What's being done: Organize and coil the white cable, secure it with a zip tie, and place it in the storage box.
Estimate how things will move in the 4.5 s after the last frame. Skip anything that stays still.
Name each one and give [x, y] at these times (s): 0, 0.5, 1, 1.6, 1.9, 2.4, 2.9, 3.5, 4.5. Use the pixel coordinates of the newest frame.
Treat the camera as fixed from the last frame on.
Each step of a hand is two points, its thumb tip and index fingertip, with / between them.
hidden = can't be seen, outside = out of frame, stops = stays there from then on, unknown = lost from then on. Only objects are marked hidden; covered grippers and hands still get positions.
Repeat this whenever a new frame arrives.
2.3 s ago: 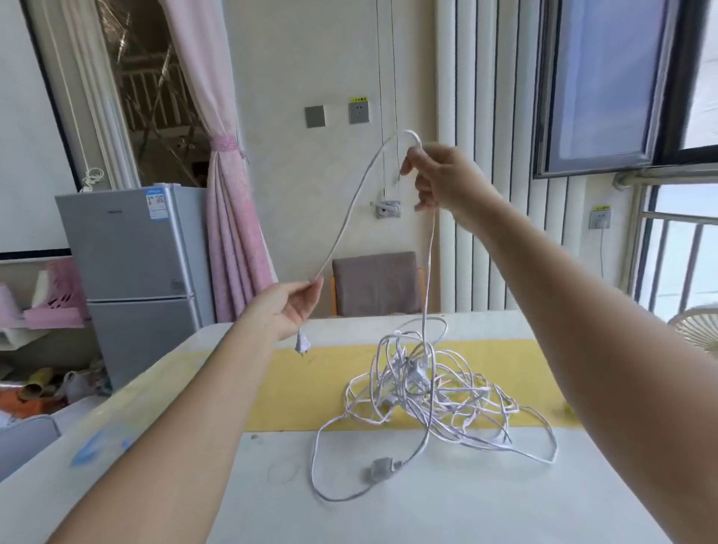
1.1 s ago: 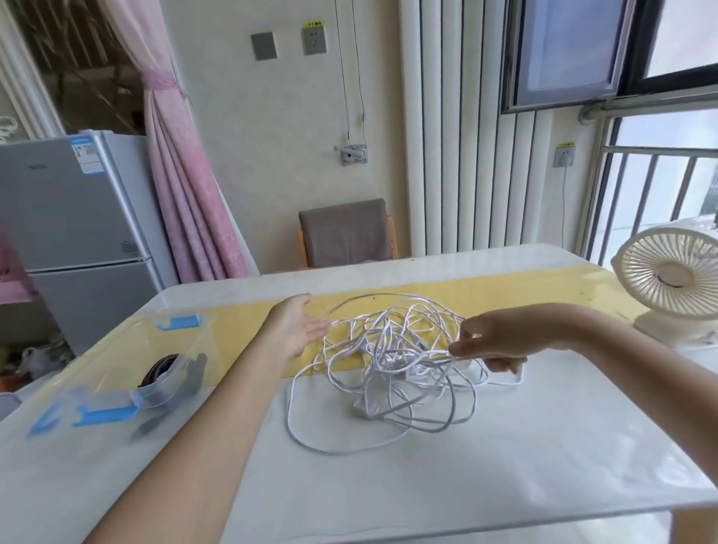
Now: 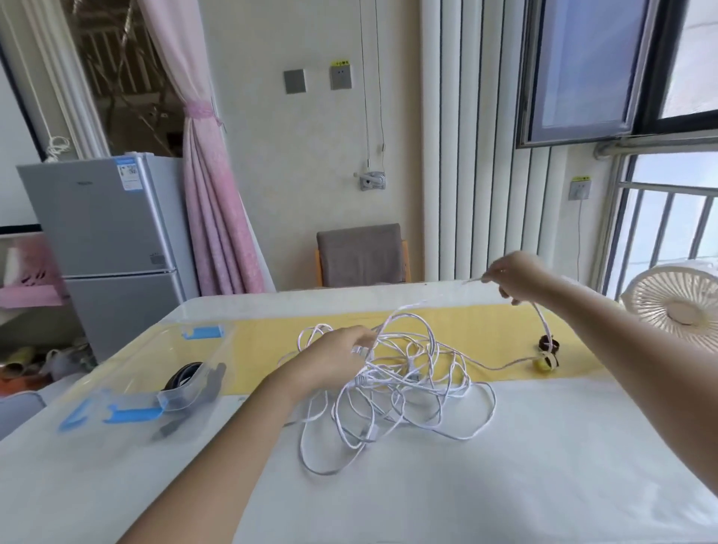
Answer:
tangled white power cable: [395, 376] [387, 378] [375, 376] [376, 391] [376, 381] [352, 373] [351, 395] [341, 414] [378, 392]
left hand: [362, 357]/[381, 340] [387, 316]/[392, 332] [349, 344]/[337, 347] [360, 340]/[371, 343] [345, 349]/[349, 335] [323, 379]/[313, 347] [328, 382]/[317, 372] [323, 368]/[320, 368] [380, 351]/[367, 349]
right hand: [491, 275]/[487, 283] [399, 298]/[404, 325] [479, 139]/[474, 158] [361, 337]/[372, 353] [339, 265]/[349, 289] [413, 260]/[424, 283] [426, 382]/[442, 396] [333, 395]/[356, 391] [391, 348]/[404, 335]

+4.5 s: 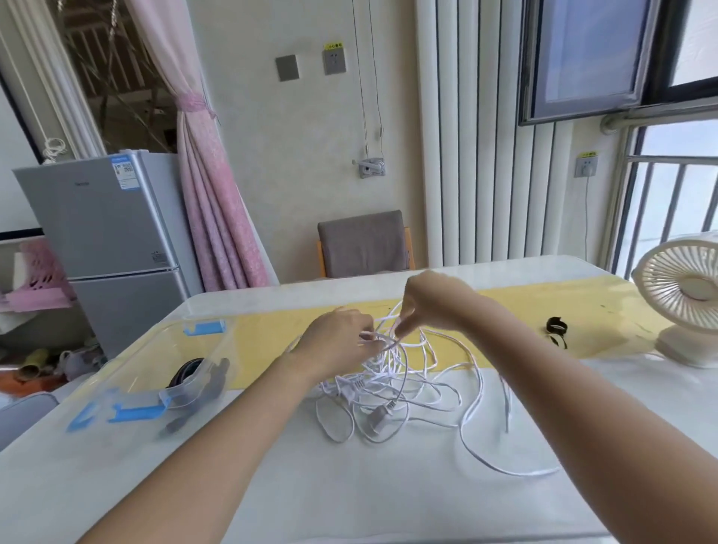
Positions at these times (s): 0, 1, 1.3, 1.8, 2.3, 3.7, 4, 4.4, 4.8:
tangled white power cable: [381, 381] [335, 381] [338, 384] [332, 387] [326, 380] [322, 371] [328, 382] [317, 389] [326, 393]
left hand: [382, 340]/[368, 338] [374, 340]/[383, 298] [346, 312]/[347, 329] [357, 333]/[359, 332] [302, 332]/[297, 334] [264, 281]/[285, 285] [319, 318]/[330, 310] [299, 334]/[317, 324] [323, 379]/[323, 366]
right hand: [392, 337]/[406, 323] [453, 244]/[458, 269] [523, 202]/[517, 221] [367, 285]/[374, 314] [492, 249]/[489, 267] [420, 265]/[415, 284] [429, 344]/[415, 355] [361, 358]/[351, 363] [360, 355]/[354, 362]

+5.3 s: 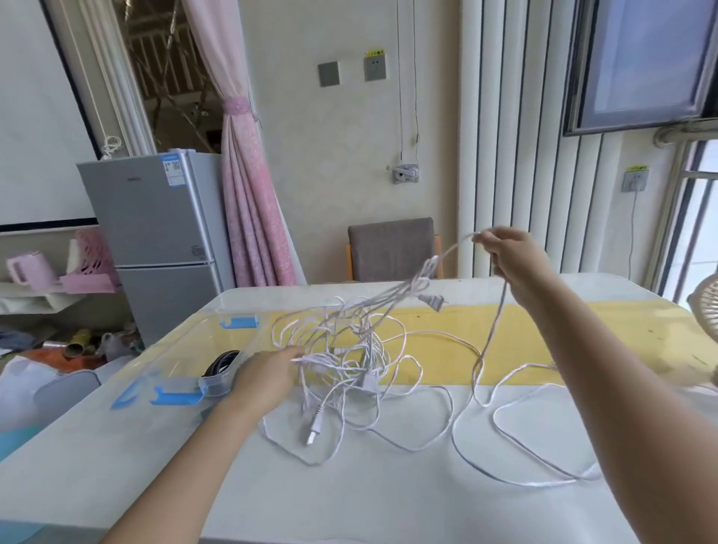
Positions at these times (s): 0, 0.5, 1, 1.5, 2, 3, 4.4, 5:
tangled white power cable: [353, 361] [376, 365] [381, 372] [354, 346] [333, 360] [332, 360] [335, 372] [392, 374]
left hand: [283, 368]/[306, 342] [369, 355]/[375, 337] [388, 351]/[387, 352] [405, 356]/[426, 345] [414, 356]/[409, 358] [439, 362]/[406, 341] [409, 369]/[388, 374] [384, 340]/[384, 352]
right hand: [478, 236]/[470, 243] [508, 345]/[489, 357] [495, 372]/[469, 385] [438, 327]/[421, 322] [423, 327]/[427, 339] [416, 300]/[409, 313] [408, 386]/[421, 377] [430, 324]/[445, 334]

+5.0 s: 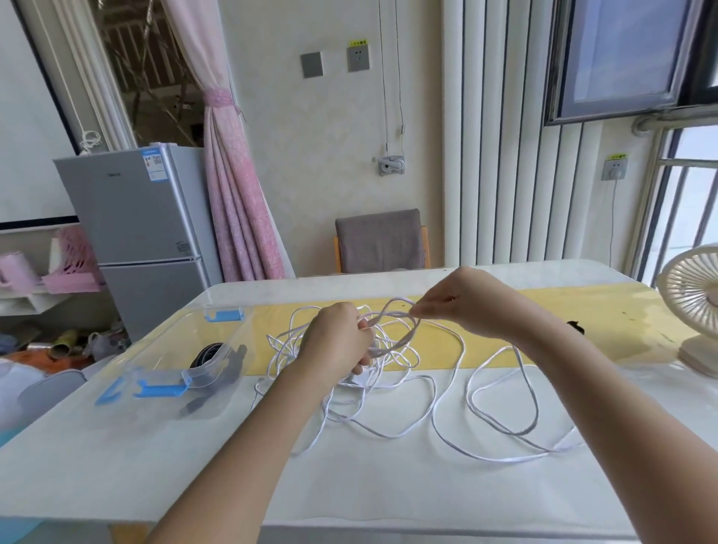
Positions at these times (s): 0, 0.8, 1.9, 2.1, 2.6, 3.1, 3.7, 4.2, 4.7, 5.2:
tangled white power cable: [370, 359] [373, 360] [354, 356] [356, 354] [345, 343] [344, 342] [349, 337] [392, 339] [389, 345] [363, 357]
left hand: [363, 326]/[362, 338] [450, 285]/[451, 261] [457, 364]/[463, 362] [459, 348]/[471, 352] [426, 328]/[424, 327] [432, 334]/[433, 328] [422, 329]/[422, 324] [382, 301]/[361, 329] [363, 291]/[362, 301] [380, 374]/[388, 390]
right hand: [405, 309]/[421, 319] [472, 211]/[467, 237] [537, 344]/[533, 364] [530, 341]/[524, 357] [432, 320]/[436, 327] [436, 318]/[433, 322] [436, 328]/[454, 328] [493, 285]/[514, 298] [488, 291]/[466, 280] [542, 335]/[532, 346]

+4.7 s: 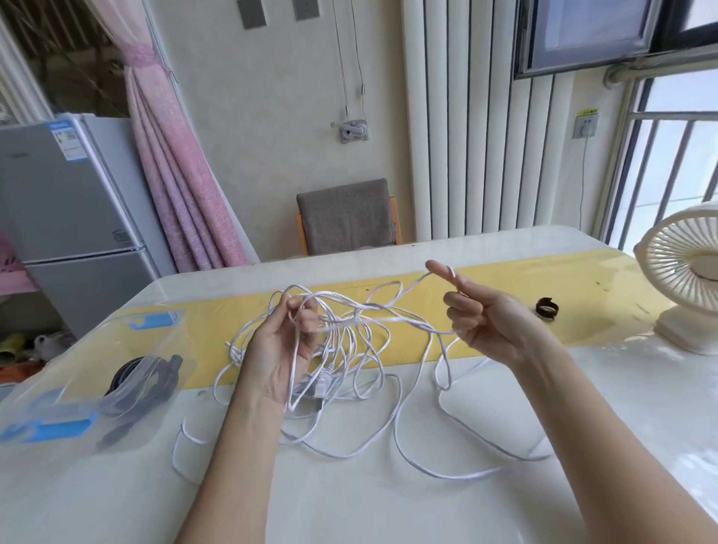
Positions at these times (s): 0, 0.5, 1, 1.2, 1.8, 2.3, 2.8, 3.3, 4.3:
tangled white power cable: [337, 353] [306, 369] [306, 386] [307, 379] [305, 369] [303, 372] [291, 380] [301, 369] [324, 402]
left hand: [301, 290]/[299, 302] [328, 388]/[338, 407] [367, 423]/[380, 448] [375, 420]/[375, 454] [417, 402]/[416, 352] [261, 310]/[284, 334] [249, 260]/[263, 261] [471, 460]/[459, 419] [370, 229]/[390, 240]
right hand: [452, 278]/[426, 266] [515, 328]/[504, 340] [419, 358]/[442, 359] [427, 343]/[430, 363] [580, 206]/[548, 219] [581, 226]/[566, 229] [446, 478]/[452, 469] [697, 433]/[709, 439] [694, 406]/[705, 405]

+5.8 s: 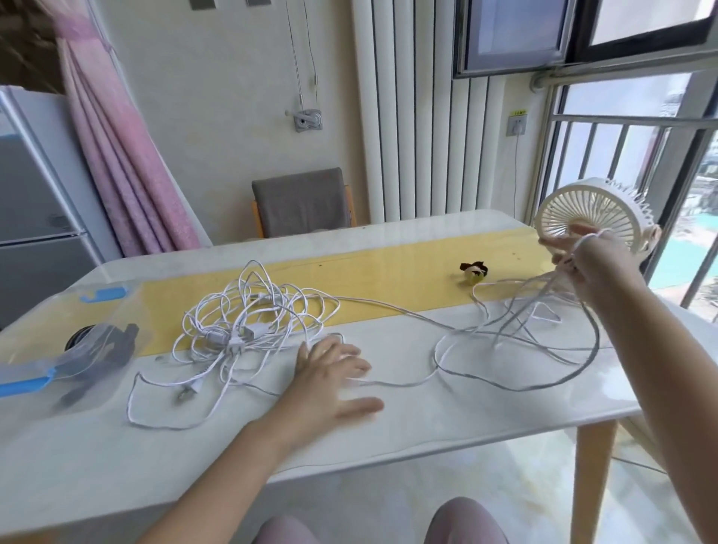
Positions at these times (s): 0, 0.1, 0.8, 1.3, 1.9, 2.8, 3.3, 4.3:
tangled white power cable: [252, 329] [258, 330] [262, 322] [245, 321] [237, 328] [250, 323] [277, 325] [297, 323]
left hand: [383, 403]/[373, 367] [381, 401]/[370, 387] [259, 333]/[283, 301] [295, 338]/[303, 339] [315, 311]/[330, 283] [399, 253]/[402, 260] [303, 234]/[301, 213] [353, 241]/[365, 253]
right hand: [561, 250]/[558, 229] [562, 266]/[543, 244] [481, 312]/[458, 267] [423, 265]/[419, 280] [525, 238]/[509, 240] [484, 249]/[488, 265] [488, 152]/[491, 179] [610, 172]/[613, 183]

